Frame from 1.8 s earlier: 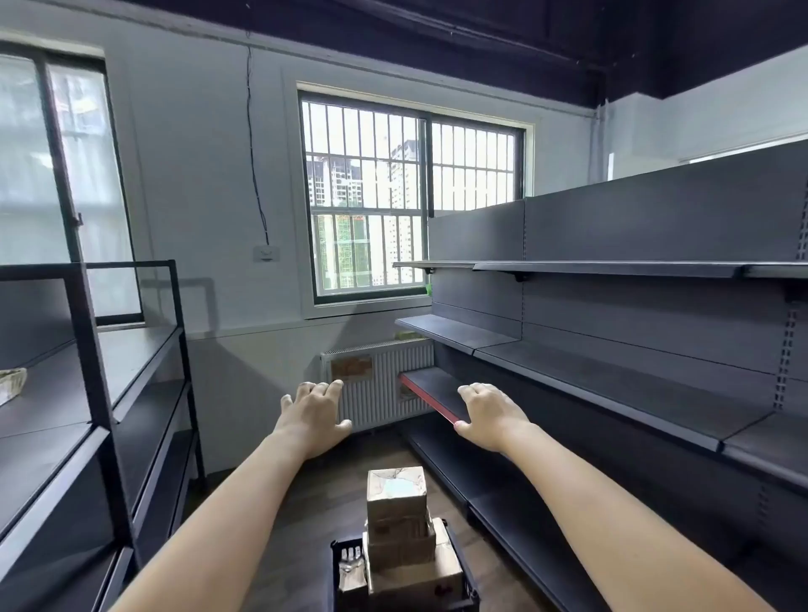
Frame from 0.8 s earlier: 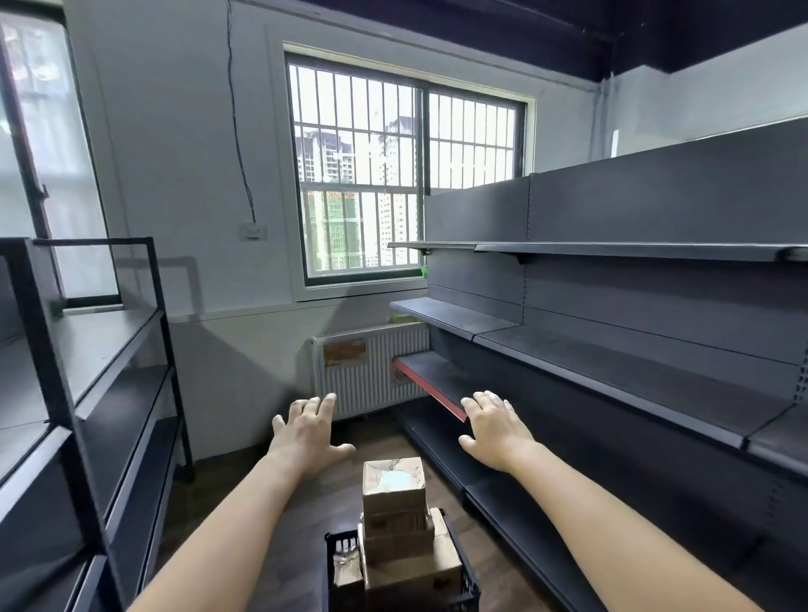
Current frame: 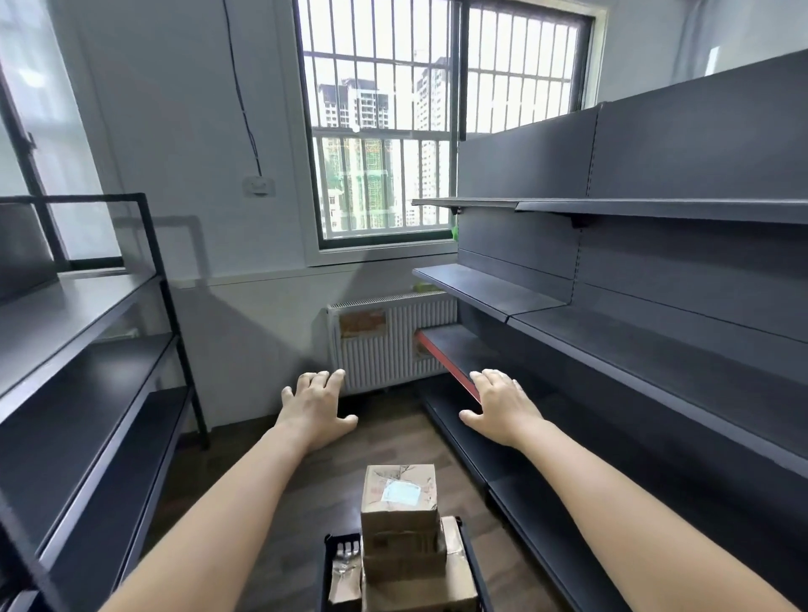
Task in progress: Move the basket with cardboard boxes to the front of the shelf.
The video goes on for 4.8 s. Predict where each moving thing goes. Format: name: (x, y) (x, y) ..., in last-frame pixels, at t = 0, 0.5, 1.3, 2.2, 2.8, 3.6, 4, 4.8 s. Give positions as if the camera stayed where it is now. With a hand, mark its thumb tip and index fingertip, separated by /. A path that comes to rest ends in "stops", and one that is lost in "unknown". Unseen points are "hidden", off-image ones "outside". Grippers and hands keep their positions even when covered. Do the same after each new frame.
black plastic basket with cardboard boxes: (401, 580) (401, 580) (401, 580) (401, 580) (400, 608) (402, 608) (401, 597) (396, 483)
cardboard box with red print and white label: (400, 502) (400, 502) (400, 502) (400, 502) (400, 502) (399, 527) (401, 514) (394, 367)
cardboard box with yellow tape: (404, 560) (404, 560) (404, 560) (404, 560) (404, 560) (404, 558) (404, 545) (398, 414)
left hand: (356, 412)/(340, 364) (343, 356)/(328, 323) (350, 390)/(335, 366) (336, 585)/(314, 564) outside outside outside (302, 502)/(303, 471)
right hand: (460, 408)/(473, 368) (424, 355)/(436, 328) (440, 390)/(450, 369) (471, 570)/(482, 549) outside/(491, 599) outside/(487, 600) outside/(485, 593) (490, 495)/(484, 470)

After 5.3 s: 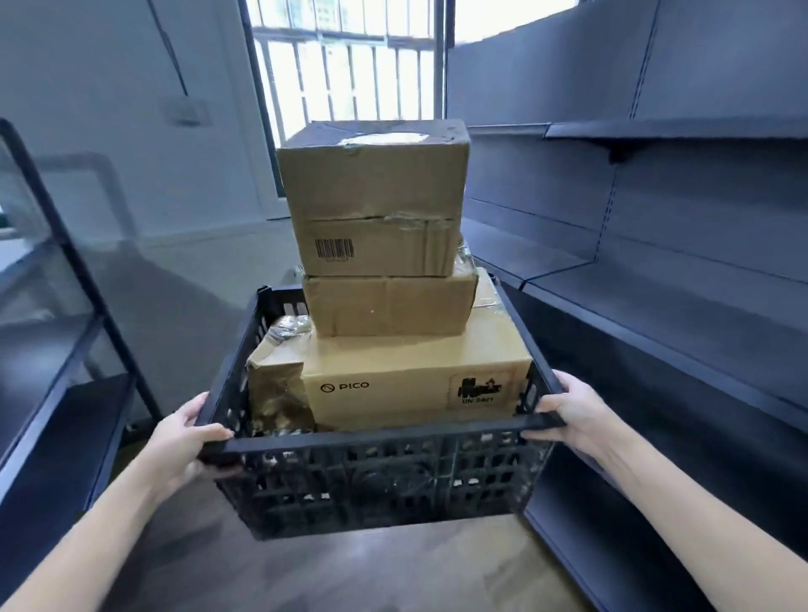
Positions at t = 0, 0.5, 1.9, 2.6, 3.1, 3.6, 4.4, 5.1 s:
black plastic basket with cardboard boxes: (385, 416) (399, 384) (330, 278) (335, 260) (341, 258) (366, 277) (400, 368) (411, 406)
cardboard box with red print and white label: (376, 199) (377, 177) (351, 190) (387, 201) (425, 208) (455, 236) (461, 349) (461, 394)
cardboard box with yellow tape: (391, 303) (396, 269) (341, 232) (356, 232) (368, 232) (395, 255) (419, 355) (426, 393)
left hand: (231, 438)/(232, 395) (244, 403)/(252, 366) (257, 300)/(263, 281) (286, 273)/(294, 262) (314, 261)/(328, 253) (345, 279)/(359, 268) (368, 358)/(380, 349) (379, 390)/(391, 383)
right hand: (536, 412)/(526, 377) (541, 371)/(528, 342) (416, 292)/(413, 275) (398, 293)/(403, 278) (375, 307)/(396, 296) (392, 329)/(411, 319) (415, 431)/(431, 421) (421, 466)/(438, 458)

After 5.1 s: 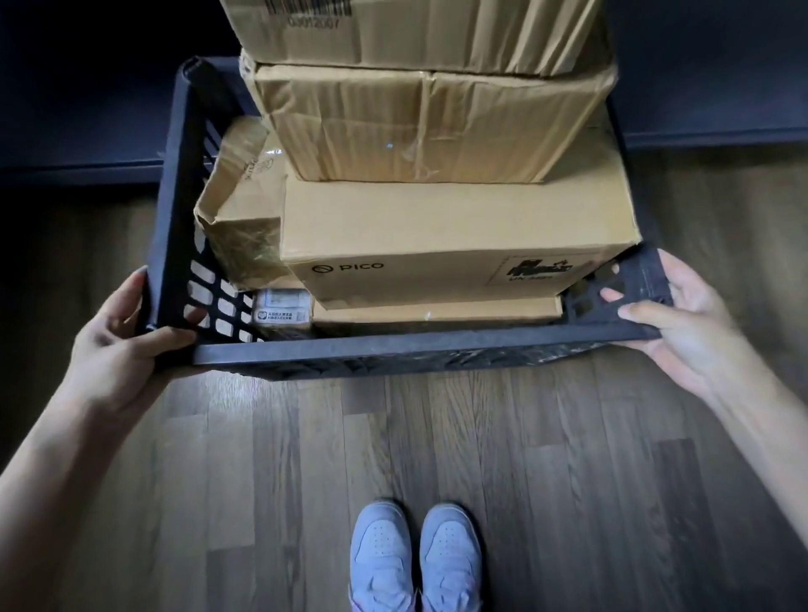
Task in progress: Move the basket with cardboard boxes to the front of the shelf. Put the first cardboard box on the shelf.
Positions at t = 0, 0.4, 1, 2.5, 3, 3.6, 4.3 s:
cardboard box with red print and white label: (417, 28) (428, 25) (432, 15) outside outside hidden hidden
cardboard box with yellow tape: (427, 124) (431, 157) (440, 175) hidden hidden hidden hidden
left hand: (192, 337)/(179, 267) (210, 363)/(188, 286) (220, 364)/(193, 291) outside outside unknown
right hand: (616, 311)/(626, 248) (611, 327)/(629, 259) (600, 329)/(633, 267) outside outside unknown

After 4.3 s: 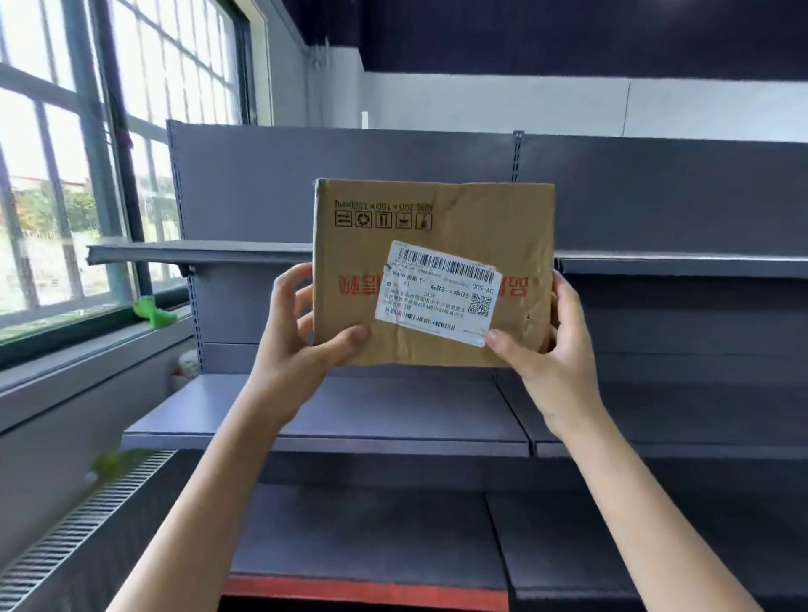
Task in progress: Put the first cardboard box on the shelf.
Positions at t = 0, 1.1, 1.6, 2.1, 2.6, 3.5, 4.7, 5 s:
cardboard box with red print and white label: (433, 274) (411, 376) (413, 393) (421, 387) (420, 400) (423, 410) (424, 404) (424, 400)
left hand: (373, 337)/(331, 270) (353, 414)/(326, 356) (377, 411)/(350, 367) (406, 391)/(387, 352) (408, 396)/(390, 362) (404, 409)/(384, 372) (391, 383)/(396, 360) (389, 380)/(395, 357)
right hand: (482, 334)/(524, 266) (434, 417)/(471, 363) (441, 416)/(466, 373) (456, 397)/(479, 366) (449, 404)/(474, 371) (450, 415)/(470, 385) (456, 381)/(459, 356) (453, 376)/(455, 357)

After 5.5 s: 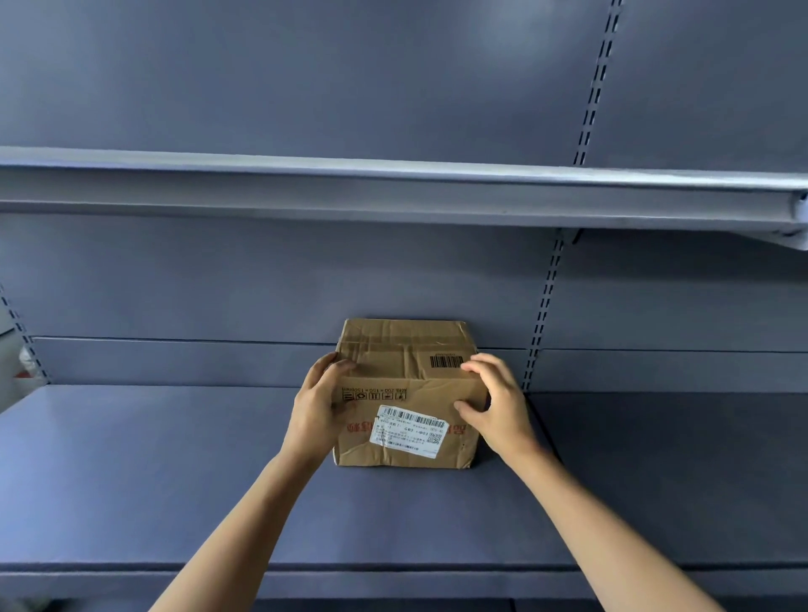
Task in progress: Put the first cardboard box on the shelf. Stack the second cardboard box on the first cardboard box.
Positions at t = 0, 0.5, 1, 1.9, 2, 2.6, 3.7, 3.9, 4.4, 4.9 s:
cardboard box with yellow tape: hidden hidden hidden outside outside outside outside outside outside (425, 604)
left hand: (342, 408)/(351, 364) (345, 400)/(354, 359) (347, 427)/(323, 371) outside outside outside outside outside outside outside/(265, 578)
right hand: (461, 407)/(463, 372) (457, 398)/(461, 364) (465, 421)/(484, 368) outside outside outside outside outside outside/(613, 585) outside/(576, 544)

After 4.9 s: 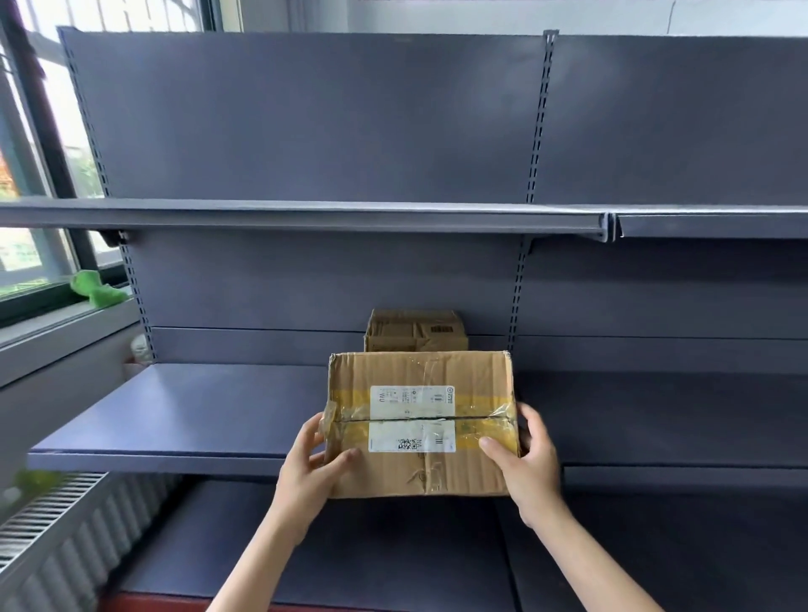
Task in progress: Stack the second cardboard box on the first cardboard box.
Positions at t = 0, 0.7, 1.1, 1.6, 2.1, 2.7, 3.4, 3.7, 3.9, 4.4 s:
cardboard box with yellow tape: (422, 423) (427, 375) (430, 331) (405, 372) (401, 342) (413, 328) (406, 352) (408, 375) (412, 376) (426, 362)
left hand: (356, 450)/(339, 414) (364, 395)/(351, 362) (333, 338)/(298, 306) (358, 351)/(377, 312) (351, 371)/(351, 333) (352, 379)/(338, 326) (346, 367)/(348, 316) (350, 356)/(371, 311) (357, 353)/(380, 309) (371, 302)/(373, 265)
right hand: (479, 442)/(505, 404) (481, 399)/(508, 366) (494, 335)/(512, 293) (474, 345)/(475, 295) (459, 352)/(501, 284) (465, 384)/(481, 311) (467, 392)/(508, 316) (474, 372)/(496, 308) (487, 375)/(498, 319) (486, 387)/(520, 346)

